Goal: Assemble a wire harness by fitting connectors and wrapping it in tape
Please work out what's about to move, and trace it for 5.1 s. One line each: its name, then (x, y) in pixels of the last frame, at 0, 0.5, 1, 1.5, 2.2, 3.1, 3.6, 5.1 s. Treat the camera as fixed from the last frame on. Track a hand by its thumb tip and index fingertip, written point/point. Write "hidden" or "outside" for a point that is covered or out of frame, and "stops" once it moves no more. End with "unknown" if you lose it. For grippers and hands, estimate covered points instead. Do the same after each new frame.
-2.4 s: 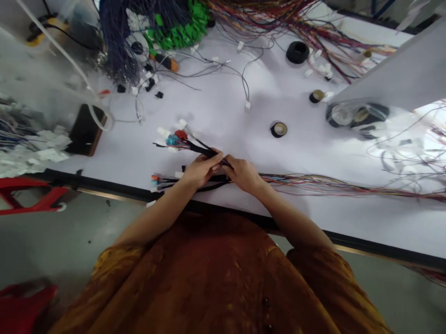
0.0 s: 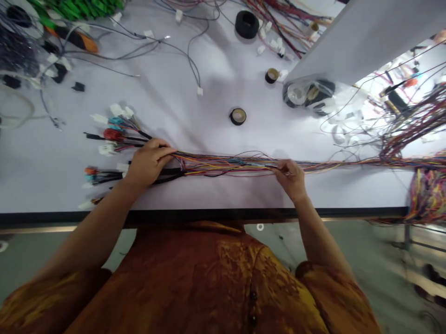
multicolored wire harness with connectors: (223, 164) (222, 163) (223, 164) (222, 164) (221, 165) (217, 169) (214, 168) (222, 165)
black tape roll with cardboard core: (238, 116) (238, 116) (238, 116) (238, 116) (238, 116) (238, 116) (228, 118) (176, 140)
left hand: (173, 155)/(178, 152) (170, 154)/(173, 148) (167, 151)/(170, 148) (144, 150)/(156, 145) (138, 145)/(153, 142) (155, 146)/(158, 149) (153, 147)/(155, 143) (155, 145)/(158, 146)
right hand: (273, 168)/(274, 167) (273, 162)/(271, 162) (276, 165)/(275, 170) (276, 167)/(274, 167) (167, 151)/(170, 148) (169, 156)/(169, 155) (233, 118)/(235, 116) (169, 127)/(170, 139)

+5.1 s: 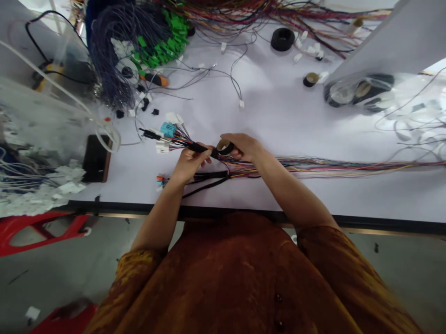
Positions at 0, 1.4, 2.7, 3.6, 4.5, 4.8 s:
multicolored wire harness with connectors: (268, 167) (274, 166) (274, 165) (272, 169) (283, 169) (274, 171)
black tape roll with cardboard core: (225, 147) (231, 154) (228, 151) (228, 158) (247, 161) (234, 174)
left hand: (212, 152)/(212, 152) (218, 153)/(215, 153) (224, 159)/(221, 156) (227, 158)/(225, 156) stops
right hand: (220, 136)/(222, 146) (233, 150)/(233, 147) (225, 146)/(226, 144) (222, 162)/(227, 150) (247, 157)/(242, 153) (229, 172)/(230, 164)

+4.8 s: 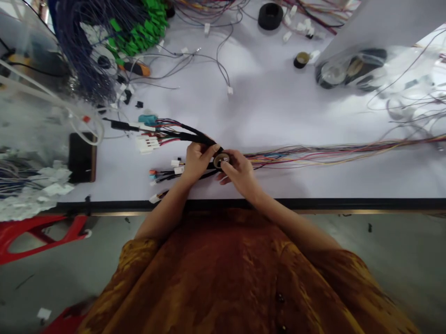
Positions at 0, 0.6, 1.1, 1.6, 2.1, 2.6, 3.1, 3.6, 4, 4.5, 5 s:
multicolored wire harness with connectors: (266, 158) (268, 159) (262, 166) (268, 162) (270, 162) (274, 168) (270, 163) (269, 161) (268, 158) (268, 157) (262, 153)
black tape roll with cardboard core: (222, 161) (229, 147) (230, 149) (224, 149) (224, 149) (224, 149) (224, 149) (224, 149) (224, 149) (228, 153) (224, 144)
left hand: (219, 145)/(216, 148) (230, 153)/(223, 155) (220, 151)/(218, 153) (217, 147)/(215, 146) (215, 180)/(217, 177) (220, 163)/(217, 162) (222, 159)/(219, 155) (222, 159)/(219, 157) (220, 154)/(217, 154) (217, 157)/(218, 158) (213, 150)/(213, 151)
right hand: (220, 161)/(221, 153) (222, 154)/(223, 139) (229, 161)/(225, 151) (237, 169)/(240, 157) (230, 167)/(229, 158) (226, 169)/(228, 162) (226, 165)/(227, 161) (225, 164)/(227, 165) (225, 163)/(226, 158) (228, 166)/(229, 163) (304, 148)/(303, 150)

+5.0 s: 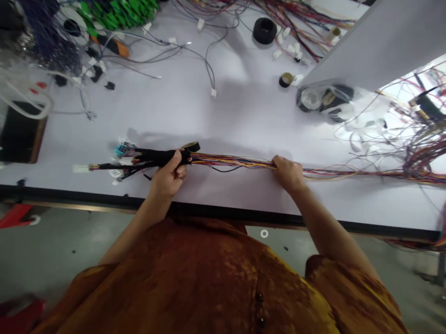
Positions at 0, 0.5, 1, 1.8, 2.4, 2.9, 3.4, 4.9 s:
left hand: (180, 151)/(181, 152) (183, 163)/(184, 168) (184, 165)/(185, 162) (181, 160)/(184, 155) (181, 164)/(183, 157) (175, 164)/(184, 157) (174, 162)/(185, 158) (181, 166)/(179, 161)
right hand: (275, 164)/(274, 165) (314, 169)/(314, 167) (273, 170)/(273, 165) (272, 165)/(273, 169) (274, 169)/(270, 167) (204, 166)/(205, 157) (192, 164)/(197, 164) (189, 170)/(196, 167)

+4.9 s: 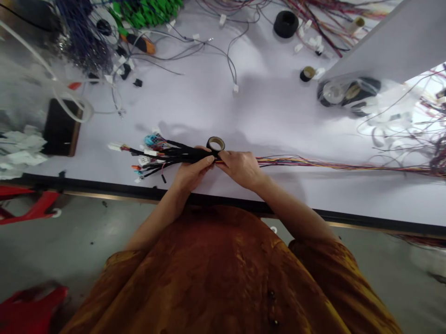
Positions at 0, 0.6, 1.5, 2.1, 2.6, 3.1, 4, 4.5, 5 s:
multicolored wire harness with connectors: (261, 161) (254, 161) (250, 158) (260, 162) (260, 169) (262, 162) (234, 170) (232, 175) (243, 149)
black tape roll with cardboard core: (215, 145) (220, 149) (225, 136) (215, 163) (221, 152) (221, 165) hidden hidden (228, 145)
left hand: (213, 158)/(209, 154) (209, 153)/(205, 153) (210, 151)/(207, 151) (214, 153)/(210, 152) (214, 162)/(212, 159) (214, 147)/(209, 148) (227, 157)/(224, 159) (231, 161)/(231, 151) (222, 156)/(225, 156)
right hand: (215, 163)/(220, 161) (277, 161)/(275, 160) (221, 133)/(221, 136) (215, 171)/(217, 164) (221, 157)/(214, 154) (225, 157)/(219, 158) (215, 154)/(217, 145) (209, 151)/(212, 151) (257, 134)/(254, 150)

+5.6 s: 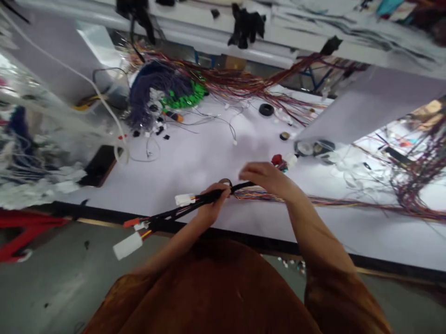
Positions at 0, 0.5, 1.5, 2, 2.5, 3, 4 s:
multicolored wire harness with connectors: (258, 196) (245, 190) (253, 194) (242, 189) (250, 192) (245, 194) (268, 207)
black tape roll with cardboard core: (225, 185) (225, 190) (223, 200) (230, 188) (236, 176) (217, 186) (220, 191)
left hand: (228, 192)/(228, 191) (219, 192)/(218, 188) (218, 182)/(215, 184) (216, 180)/(212, 184) (217, 182)/(212, 186) (216, 185)/(209, 191) (220, 195)/(213, 190)
right hand: (241, 177)/(242, 183) (214, 176)/(213, 180) (216, 202)/(219, 191) (242, 185)/(236, 182) (233, 180)/(231, 181) (220, 182)/(219, 179) (226, 191)/(232, 190)

